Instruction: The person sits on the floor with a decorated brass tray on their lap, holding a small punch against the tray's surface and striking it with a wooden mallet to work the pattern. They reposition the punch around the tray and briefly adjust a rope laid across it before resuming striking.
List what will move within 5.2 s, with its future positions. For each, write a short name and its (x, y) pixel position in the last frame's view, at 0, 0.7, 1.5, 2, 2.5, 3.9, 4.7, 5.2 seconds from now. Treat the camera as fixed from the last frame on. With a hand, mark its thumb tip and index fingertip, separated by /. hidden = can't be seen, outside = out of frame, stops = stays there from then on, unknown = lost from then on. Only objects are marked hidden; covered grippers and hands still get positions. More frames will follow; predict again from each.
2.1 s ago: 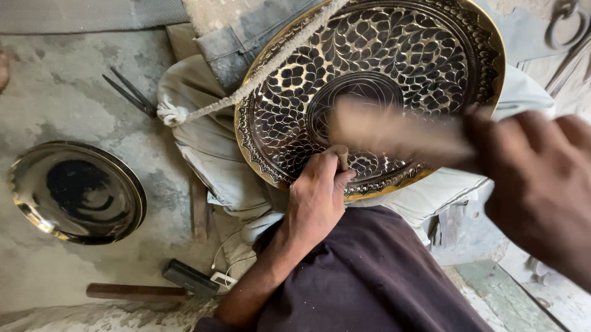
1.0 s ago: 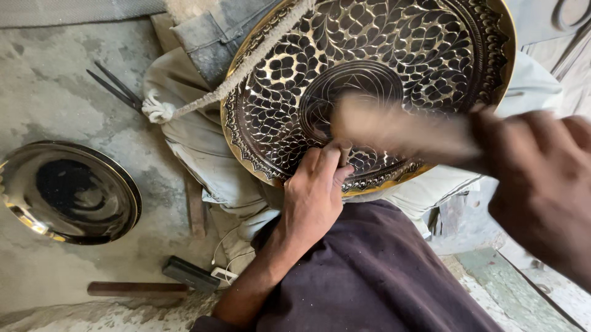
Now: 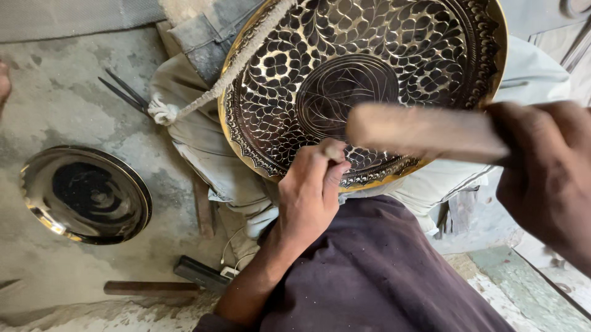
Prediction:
wooden mallet stick: (466, 136) (449, 127) (459, 115) (463, 128) (497, 103) (467, 116) (493, 91) (481, 104)
small metal punch: (332, 155) (339, 155) (340, 146) (338, 145) (344, 143) hidden (346, 134) (347, 134)
left hand: (346, 161)/(338, 150) (349, 159)/(339, 144) (349, 156)/(340, 136) (349, 152)/(339, 138) (360, 150)/(351, 139) (362, 147)/(351, 140) (361, 147)/(352, 141) (360, 147)/(354, 129)
right hand: (517, 145)/(499, 105) (496, 124)/(480, 87) (484, 115)/(464, 80) (506, 127)/(483, 96) (556, 112)/(525, 70) (510, 125)/(491, 65) (505, 118)/(513, 43) (521, 132)/(484, 79)

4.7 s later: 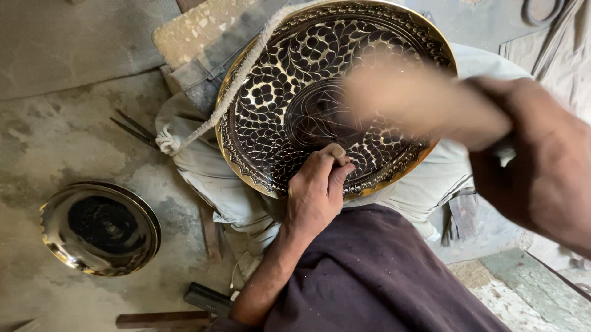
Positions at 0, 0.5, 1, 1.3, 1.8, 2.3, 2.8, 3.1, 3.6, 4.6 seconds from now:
wooden mallet stick: (452, 109) (449, 120) (443, 149) (450, 138) (448, 113) (436, 123) (432, 122) (442, 118) (439, 126) (471, 109)
right hand: (467, 130)/(459, 71) (487, 141)/(448, 99) (491, 155)/(460, 113) (508, 139)/(485, 93) (502, 131)/(463, 90) (492, 123)/(456, 95) (462, 118)/(435, 78) (493, 129)/(460, 81) (481, 148)/(464, 101) (488, 153)/(479, 112)

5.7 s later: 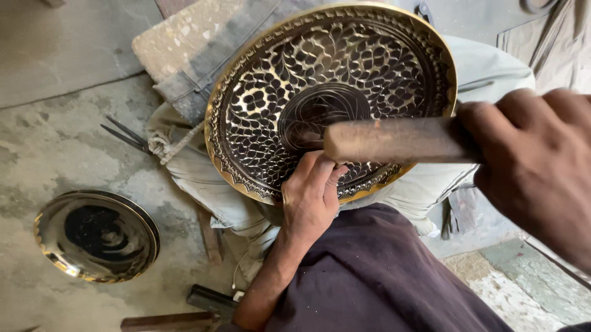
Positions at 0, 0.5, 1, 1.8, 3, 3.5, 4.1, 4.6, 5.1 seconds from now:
wooden mallet stick: (443, 140) (488, 104) (441, 113) (433, 134) (413, 130) (406, 137) (463, 116) (427, 130) (404, 114)
small metal punch: hidden (156, 202) (123, 116) (179, 172) (325, 62) (291, 141) (304, 163) (309, 164) (308, 160)
engraved black and brass tray: (330, 106) (330, 106) (326, 103) (300, 113) (296, 114) (290, 120) (305, 143) stops
knotted white rope: (183, 142) (183, 142) (163, 94) (244, 91) (357, 85) (293, 140) stops
left hand: (344, 162)/(340, 150) (195, 187)/(163, 185) (133, 100)/(145, 104) (194, 181)/(181, 175) (327, 97)/(314, 79) (306, 158)/(298, 139) (322, 169)/(309, 155) (327, 166)/(315, 160) (327, 166)/(313, 157)
right hand: (486, 151)/(471, 113) (439, 160)/(475, 119) (393, 153)/(427, 112) (387, 172)/(402, 131) (378, 160)/(397, 128) (375, 168)/(389, 136) (452, 168)/(473, 111) (443, 143)/(422, 90) (439, 139)/(424, 80)

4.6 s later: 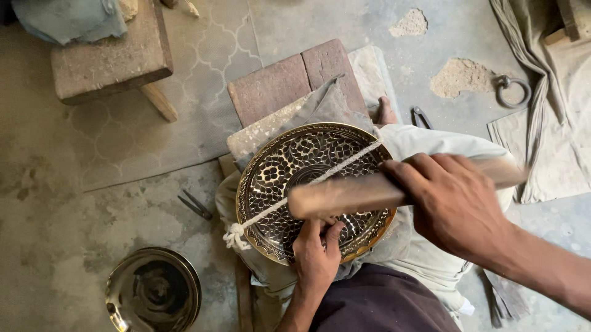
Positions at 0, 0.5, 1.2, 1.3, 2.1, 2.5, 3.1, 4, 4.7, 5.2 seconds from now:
wooden mallet stick: (402, 187) (387, 179) (386, 174) (391, 177) (390, 166) (418, 176) (392, 172) (402, 188) (393, 194) (429, 201)
right hand: (417, 196)/(391, 162) (417, 195)/(394, 156) (402, 187)/(395, 146) (406, 188)/(388, 155) (411, 184)/(386, 152) (410, 191)/(386, 157) (409, 189)/(390, 155) (412, 199)/(393, 161) (424, 201)/(390, 172) (423, 206)/(391, 173)

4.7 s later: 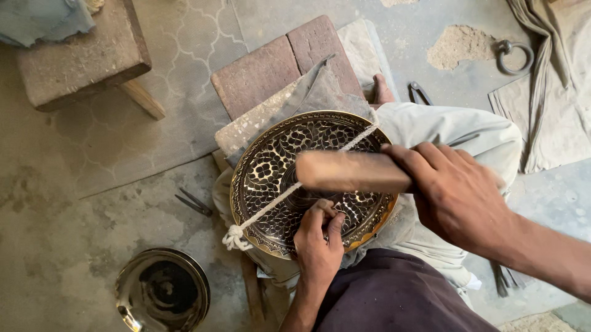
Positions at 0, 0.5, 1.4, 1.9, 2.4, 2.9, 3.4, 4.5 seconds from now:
wooden mallet stick: (392, 173) (431, 177) (403, 174) (387, 168) (385, 177) (412, 185) (420, 180) (435, 185)
right hand: (425, 178)/(388, 150) (424, 184)/(389, 152) (409, 181)/(386, 148) (417, 179)/(383, 143) (417, 180)/(387, 147) (422, 189)/(398, 158) (426, 185)/(403, 155) (431, 190)/(400, 161)

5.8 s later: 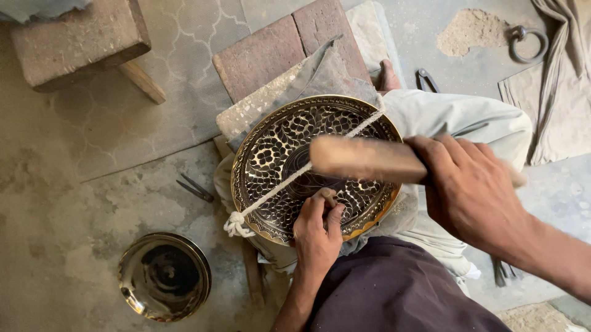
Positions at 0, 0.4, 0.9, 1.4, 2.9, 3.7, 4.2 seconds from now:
wooden mallet stick: (406, 164) (425, 185) (427, 124) (420, 115) (455, 132) (439, 137) (446, 164)
small metal punch: (330, 197) (299, 206) (236, 209) (220, 225) hidden (348, 173) (351, 176)
engraved black and brass tray: (317, 170) (317, 170) (322, 155) (323, 156) (322, 165) stops
knotted white rope: (307, 168) (307, 168) (307, 153) (306, 143) stops
left hand: (342, 204)/(332, 199) (317, 207)/(311, 202) (250, 219)/(242, 199) (246, 223)/(229, 216) (354, 180)/(345, 167) (355, 183)/(350, 170) (355, 186)/(350, 169)
right hand: (445, 175)/(415, 140) (436, 197)/(420, 159) (409, 153)/(435, 137) (409, 150)/(431, 126) (463, 139)/(438, 106) (451, 149)/(432, 118) (469, 165)/(448, 135)

